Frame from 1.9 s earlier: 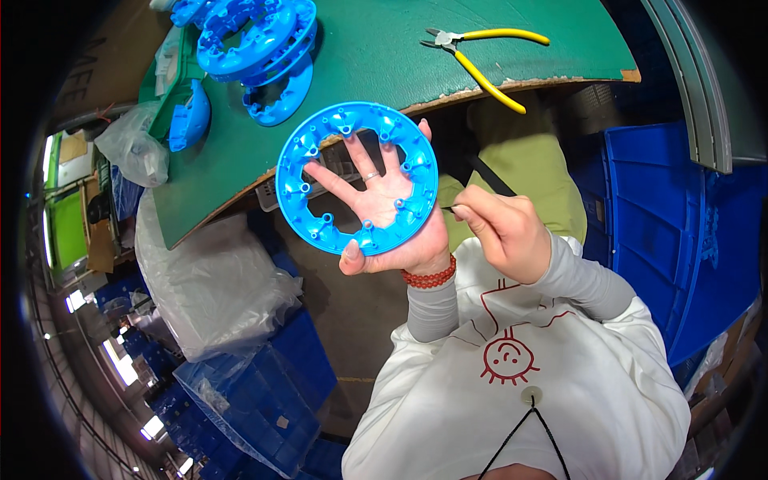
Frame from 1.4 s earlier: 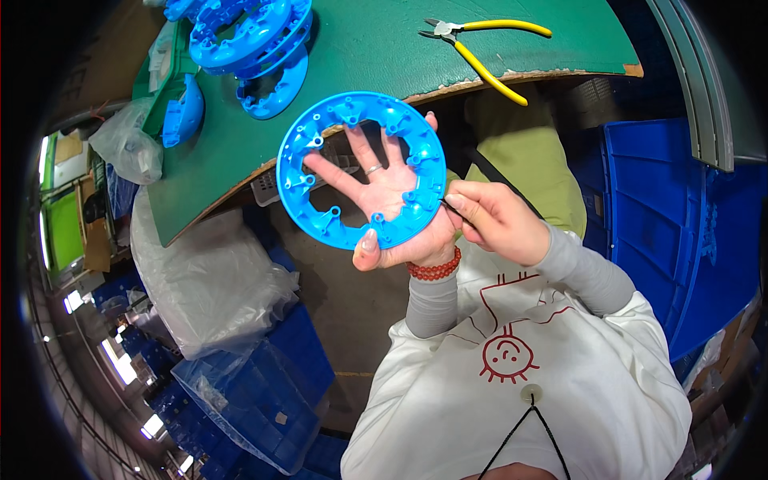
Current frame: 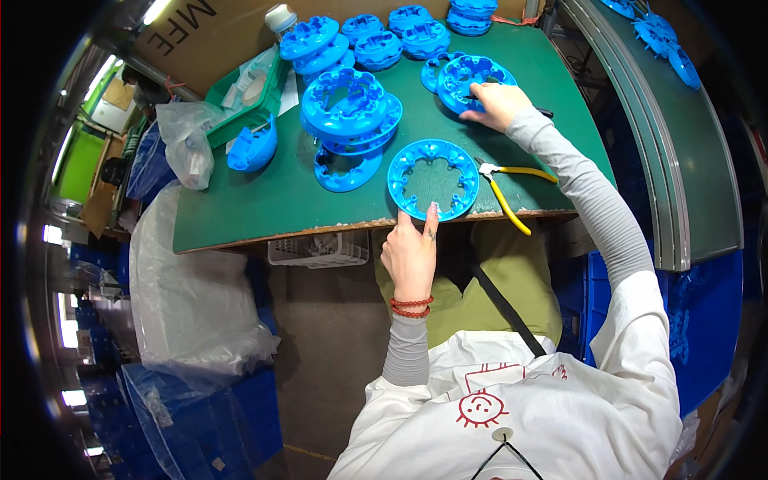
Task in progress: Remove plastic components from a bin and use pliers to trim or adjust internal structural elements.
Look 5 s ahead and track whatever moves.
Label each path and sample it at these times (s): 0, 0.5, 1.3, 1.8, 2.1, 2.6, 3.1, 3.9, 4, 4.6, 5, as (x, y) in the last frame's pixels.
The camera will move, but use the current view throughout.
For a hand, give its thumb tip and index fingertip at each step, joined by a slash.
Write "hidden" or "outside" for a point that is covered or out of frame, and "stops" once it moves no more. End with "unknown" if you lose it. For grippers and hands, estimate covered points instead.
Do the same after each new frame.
blue plastic ring housing: (476, 84) (491, 65) (428, 246) (422, 250) (418, 252) (425, 253) (429, 245) (441, 244) (458, 251) (421, 244) (427, 245)
black trimming knife: (544, 113) (541, 82) (491, 303) (481, 297) (490, 300) (478, 297) (471, 300) (520, 242) (527, 234) (503, 280) (498, 286)
left hand: (432, 206)/(413, 223) (429, 223)/(360, 203) (416, 322)/(365, 206) (438, 316)/(350, 222) (428, 313)/(348, 221) (428, 321)/(365, 218) (433, 303)/(373, 212) (398, 284)/(401, 196) (390, 277)/(420, 193) (349, 316)/(378, 211) (359, 316)/(383, 211)
right hand: (473, 116)/(476, 96) (510, 91)/(507, 84) (489, 308)/(496, 309) (475, 309)/(488, 313) (480, 300)/(488, 297) (478, 301)/(491, 301) (472, 298)/(478, 320) (507, 269)/(524, 275) (514, 230)/(510, 226) (502, 280)/(510, 281) (496, 290)/(506, 290)

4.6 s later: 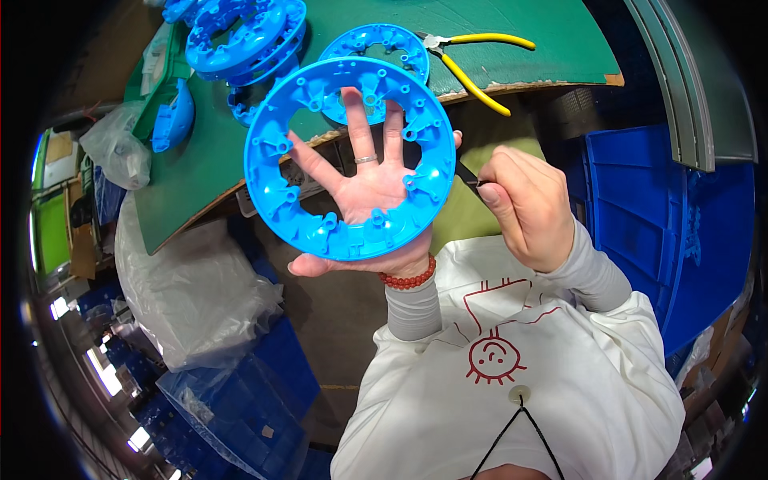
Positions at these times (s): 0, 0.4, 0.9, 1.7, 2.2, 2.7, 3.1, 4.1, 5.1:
blue plastic ring housing: (374, 70) (374, 70) (374, 70) (374, 70) (374, 70) (371, 70) (347, 174) (346, 169) (221, 163)
blue plastic ring housing: (350, 158) (372, 155) (385, 151) (385, 164) (374, 152) (332, 192) (332, 190) (331, 177) (191, 166)
black trimming knife: (479, 184) (474, 192) (470, 195) (468, 197) (466, 183) (413, 27) hidden hidden (459, 50)
left hand: (283, 281)/(283, 136) (288, 281)/(285, 134) (305, 262)/(291, 129) (306, 268)/(294, 134) (322, 218)/(319, 121) (312, 231)/(318, 162) (294, 243)/(323, 142) (299, 253)/(314, 130) (206, 203)/(208, 192)
right hand: (476, 185)/(490, 183) (472, 199)/(487, 195) (472, 197)/(493, 195) (476, 200)/(486, 195) (466, 209)/(480, 218) (397, 40)/(418, 22) (411, 242)/(361, 183) (401, 227)/(343, 82) (438, 66)/(439, 40)

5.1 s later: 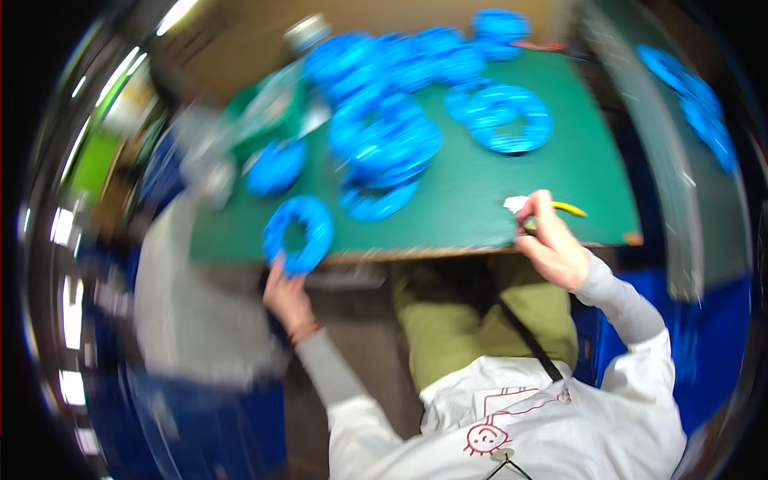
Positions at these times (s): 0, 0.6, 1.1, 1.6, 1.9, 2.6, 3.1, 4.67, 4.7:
blue plastic ring housing: hidden (656, 67) (626, 173) (532, 250) (546, 229) (626, 217) (619, 230) (496, 303) (496, 303)
black trimming knife: (529, 224) hidden hidden hidden hidden hidden (674, 215) (538, 344) (538, 342)
blue branched plastic sprue: hidden (689, 90) (689, 90) (676, 91) (692, 75) hidden hidden hidden hidden
left hand: (277, 266)/(279, 256) (261, 286)/(257, 282) (549, 223)/(497, 171) (522, 251)/(510, 230) (535, 234)/(523, 216) (609, 217)/(600, 200) (580, 246)/(564, 201) (476, 374)/(436, 268) (478, 372)/(437, 267)
right hand: (514, 233)/(518, 214) (648, 80)/(644, 60) (657, 165)/(641, 139) (697, 118)/(703, 120) (713, 121)/(714, 123) unknown

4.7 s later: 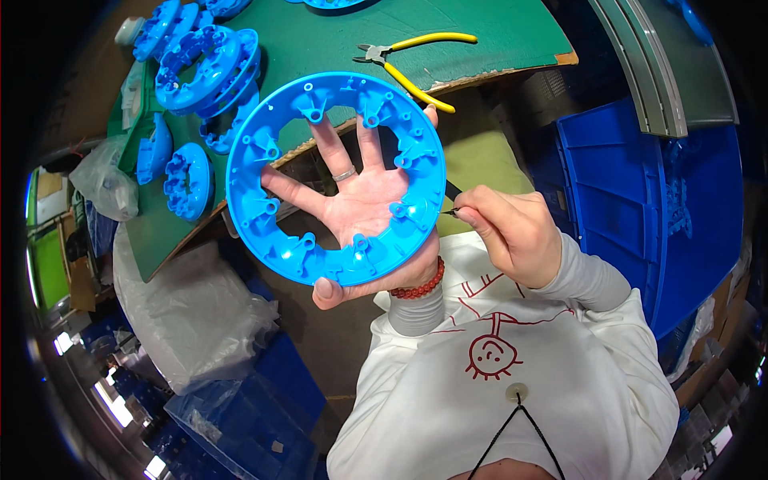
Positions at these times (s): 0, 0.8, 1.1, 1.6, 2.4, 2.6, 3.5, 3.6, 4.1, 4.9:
blue plastic ring housing: (335, 179) (350, 158) (362, 159) (410, 163) (340, 182) (333, 195) (339, 177) (340, 171) (315, 164) (274, 128)
black trimming knife: (454, 212) (473, 201) (507, 118) (434, 58) (445, 237) (444, 225) (435, 213) (441, 218) (413, 201) (384, 30)
left hand: (318, 292)/(251, 166) (308, 244)/(283, 132) (301, 255)/(289, 126) (293, 239)/(356, 95) (391, 289)/(250, 172) (400, 285)/(244, 183) (386, 245)/(256, 165) (375, 239)/(262, 161) (311, 219)/(275, 142) (250, 180)/(241, 122)
right hand: (463, 213)/(464, 209) (472, 196)/(472, 218) (483, 128)/(466, 92) (426, 69)/(396, 38) (444, 251)/(463, 249) (434, 241)/(457, 239) (433, 221)/(448, 229) (431, 215)/(445, 233) (393, 210)/(382, 198) (340, 49)/(347, 38)

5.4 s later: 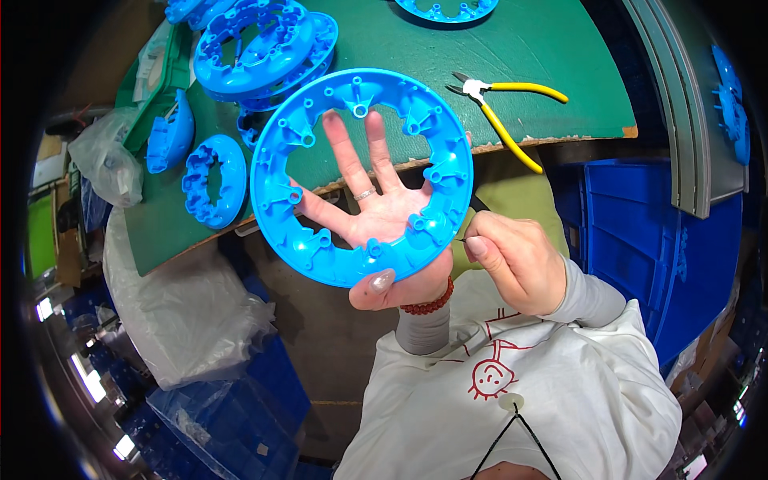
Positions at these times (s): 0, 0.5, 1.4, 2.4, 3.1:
blue plastic ring housing: (361, 178) (367, 178) (372, 180) (387, 136) (458, 159)
blue plastic ring housing: (446, 5) (446, 5) hidden outside (467, 153)
black trimming knife: (464, 240) (466, 235) (470, 233) outside (584, 110)
left hand: (386, 278)/(274, 172) (392, 281)/(274, 180) (408, 275)/(283, 184) (335, 150)/(354, 121) (360, 267)/(396, 96)
right hand: (468, 243)/(481, 247) (469, 241)/(482, 248) (472, 233)/(479, 252) outside (551, 113)/(545, 93)

